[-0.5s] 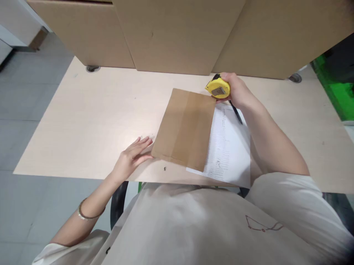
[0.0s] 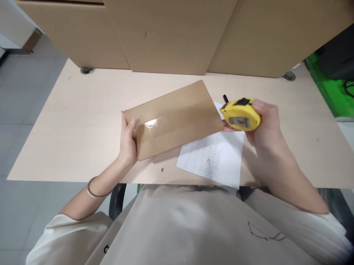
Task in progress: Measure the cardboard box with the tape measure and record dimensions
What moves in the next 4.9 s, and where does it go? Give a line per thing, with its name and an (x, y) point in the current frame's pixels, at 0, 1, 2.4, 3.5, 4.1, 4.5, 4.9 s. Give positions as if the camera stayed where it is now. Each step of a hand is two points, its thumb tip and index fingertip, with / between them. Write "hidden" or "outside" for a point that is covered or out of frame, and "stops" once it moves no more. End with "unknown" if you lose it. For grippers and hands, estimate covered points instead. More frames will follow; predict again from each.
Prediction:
small brown cardboard box: (173, 120) (180, 137) (181, 132) (181, 136) (179, 132) (178, 133) (177, 135)
yellow tape measure: (241, 116) (140, 108) (236, 117) (170, 115) stops
black pen: (227, 103) (227, 103) (227, 103) (227, 103) (236, 96) (223, 122) (234, 115)
white printed paper sheet: (215, 151) (215, 151) (215, 151) (215, 151) (215, 151) (224, 143) (223, 139)
left hand: (135, 117)/(136, 106) (152, 126)/(147, 105) (151, 125)/(149, 102) (153, 126)/(137, 97) (154, 121)/(146, 102) stops
right hand: (246, 100)/(230, 107) (129, 102)/(145, 109) (228, 104)/(232, 118) (170, 123)/(173, 102) (231, 106)/(233, 113) (221, 115)/(221, 117) (220, 103)/(226, 111)

